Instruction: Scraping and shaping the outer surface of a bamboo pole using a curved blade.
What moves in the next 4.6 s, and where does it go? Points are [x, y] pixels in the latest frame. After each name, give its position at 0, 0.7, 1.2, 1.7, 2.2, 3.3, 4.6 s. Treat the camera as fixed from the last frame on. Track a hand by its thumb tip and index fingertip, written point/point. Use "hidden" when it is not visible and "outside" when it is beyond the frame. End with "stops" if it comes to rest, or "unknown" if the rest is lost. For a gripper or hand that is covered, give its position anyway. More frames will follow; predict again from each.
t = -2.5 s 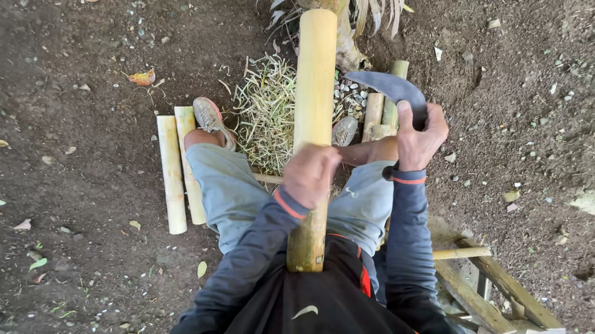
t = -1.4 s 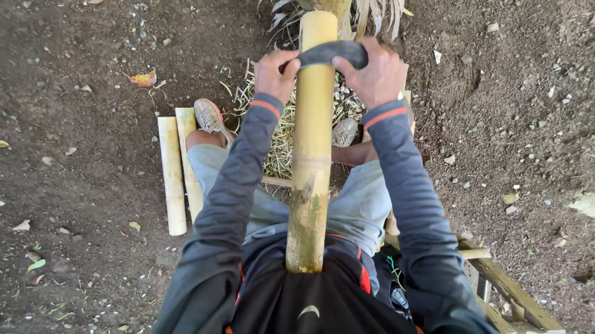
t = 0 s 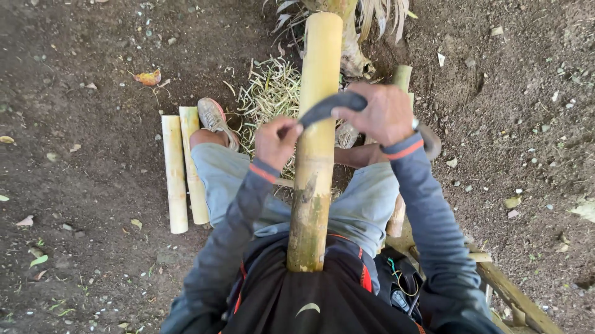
curved blade knife: [349, 100] [351, 101] [358, 105] [356, 91] [358, 82] [392, 146] [343, 67]
left hand: [298, 128]/[297, 125] [298, 124]/[296, 125] [303, 116]/[298, 115] [304, 89]/[301, 86] [309, 79]/[305, 79] [318, 220]/[318, 192] [293, 79]/[294, 76]
right hand: [332, 117]/[347, 103] [337, 118]/[348, 102] [348, 109]/[368, 96] [344, 96]/[366, 89] [346, 87]/[363, 83] [394, 152]/[392, 163] [332, 74]/[354, 63]

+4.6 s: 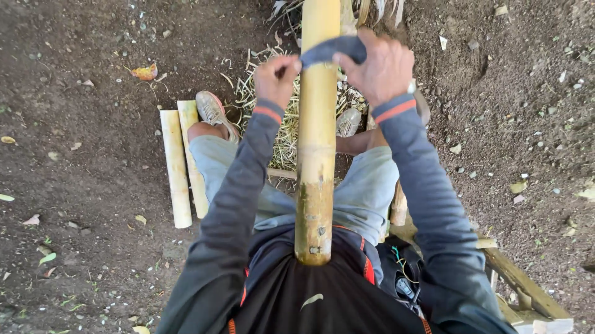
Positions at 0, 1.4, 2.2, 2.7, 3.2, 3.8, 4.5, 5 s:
curved blade knife: [349, 47] [354, 52] [360, 64] [361, 56] [360, 118] [360, 87] [362, 48] [352, 105]
left hand: [297, 62]/[298, 58] [300, 56]/[297, 52] [307, 69]/[302, 66] [308, 61]/[304, 58] [307, 127]/[302, 125] [312, 82]/[306, 81] [319, 37]/[316, 33] [320, 101]/[319, 100]
right hand: [337, 54]/[360, 41] [343, 53]/[364, 44] [347, 69]/[370, 63] [344, 68]/[365, 56] [344, 124]/[364, 106] [343, 90]/[364, 91] [348, 54]/[364, 63] [337, 109]/[345, 112]

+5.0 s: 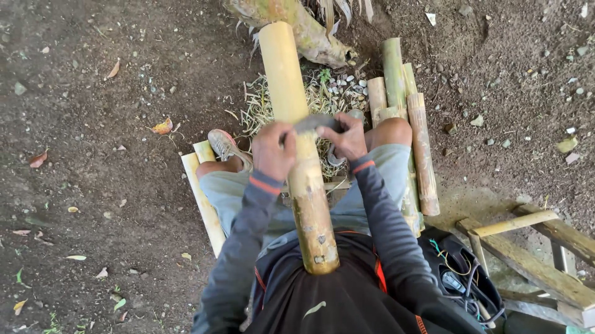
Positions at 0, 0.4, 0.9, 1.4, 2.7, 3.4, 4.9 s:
thick bamboo pole: [301, 148] [301, 148] [301, 148] [301, 148] [302, 163] [168, 196] [348, 163]
curved blade knife: [328, 123] [324, 90] [340, 124] [363, 114] [393, 152] [395, 156] [400, 141]
left hand: [291, 132]/[290, 131] [284, 88]/[282, 89] [317, 153]/[296, 124] [321, 95]/[324, 107] [287, 142]/[318, 145] [305, 133]/[256, 90] [358, 175]/[377, 165]
right hand: [319, 130]/[330, 129] [316, 96]/[332, 105] [335, 131]/[345, 141] [365, 134]/[365, 141] [393, 154]/[384, 166] [395, 157]/[388, 168] [394, 155]/[385, 172]

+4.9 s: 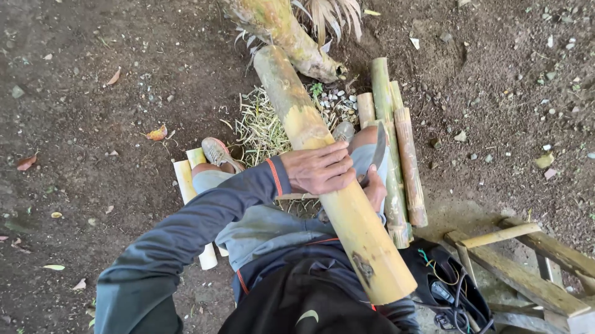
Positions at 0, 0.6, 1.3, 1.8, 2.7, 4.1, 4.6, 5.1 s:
thick bamboo pole: [325, 167] [287, 157] [292, 160] [293, 159] [284, 151] stops
curved blade knife: [378, 156] [369, 154] [359, 149] [350, 154] [294, 131] [300, 133] [302, 133] [296, 112]
left hand: [335, 180]/[352, 169] [299, 180]/[310, 173] [280, 192]/[274, 162] [299, 209]/[304, 192] [247, 128]/[246, 129] [237, 119]/[251, 134] [240, 122]/[253, 137] [233, 94]/[244, 112]
right hand: [374, 169]/[365, 185] [369, 164]/[369, 178] [352, 166]/[349, 163] [346, 171]/[342, 163] [301, 125]/[310, 126] [333, 94]/[333, 101] [337, 92]/[332, 101] [333, 75]/[326, 82]

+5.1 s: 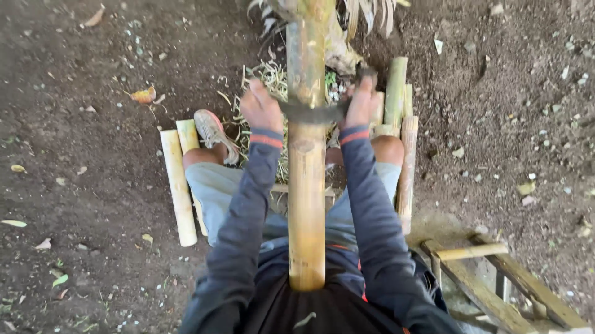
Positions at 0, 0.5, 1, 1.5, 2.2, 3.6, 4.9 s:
curved blade knife: [321, 114] [317, 68] [318, 141] [319, 105] [319, 44] [316, 47] [320, 142]
left hand: [254, 82]/[262, 102] [248, 35]/[254, 50] [251, 114]/[260, 134] [246, 71]/[257, 92] [247, 4]/[257, 24] [242, 19]/[253, 34] [252, 113]/[259, 134]
right hand: [369, 77]/[359, 84] [370, 26]/[366, 36] [367, 104]/[356, 112] [368, 70]/[359, 77] [367, 12]/[363, 19] [361, 12]/[358, 23] [364, 107]/[356, 111]

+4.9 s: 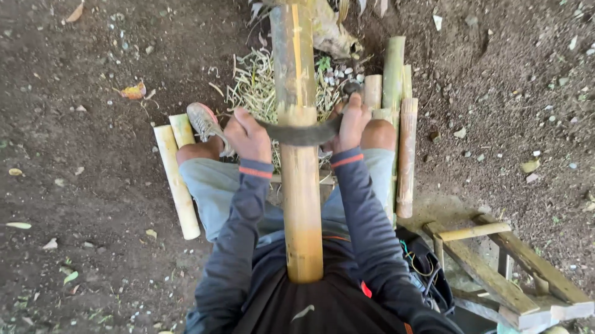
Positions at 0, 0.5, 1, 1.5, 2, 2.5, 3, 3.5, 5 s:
curved blade knife: [312, 135] [313, 127] [311, 121] [313, 115] [313, 84] [309, 33] [305, 21] [315, 119] [308, 20]
left hand: [239, 109]/[249, 130] [240, 99]/[249, 119] [235, 96]/[245, 117] [237, 86]/[249, 109] [233, 51]/[246, 70] outside/[241, 15] outside/[237, 7] [244, 97]/[256, 117] outside/[241, 10]
right hand: [357, 95]/[349, 100] [358, 88]/[349, 99] [356, 79]/[349, 87] [359, 77]/[354, 82] [358, 47]/[353, 54] outside/[351, 3] outside [362, 76]/[356, 84] outside

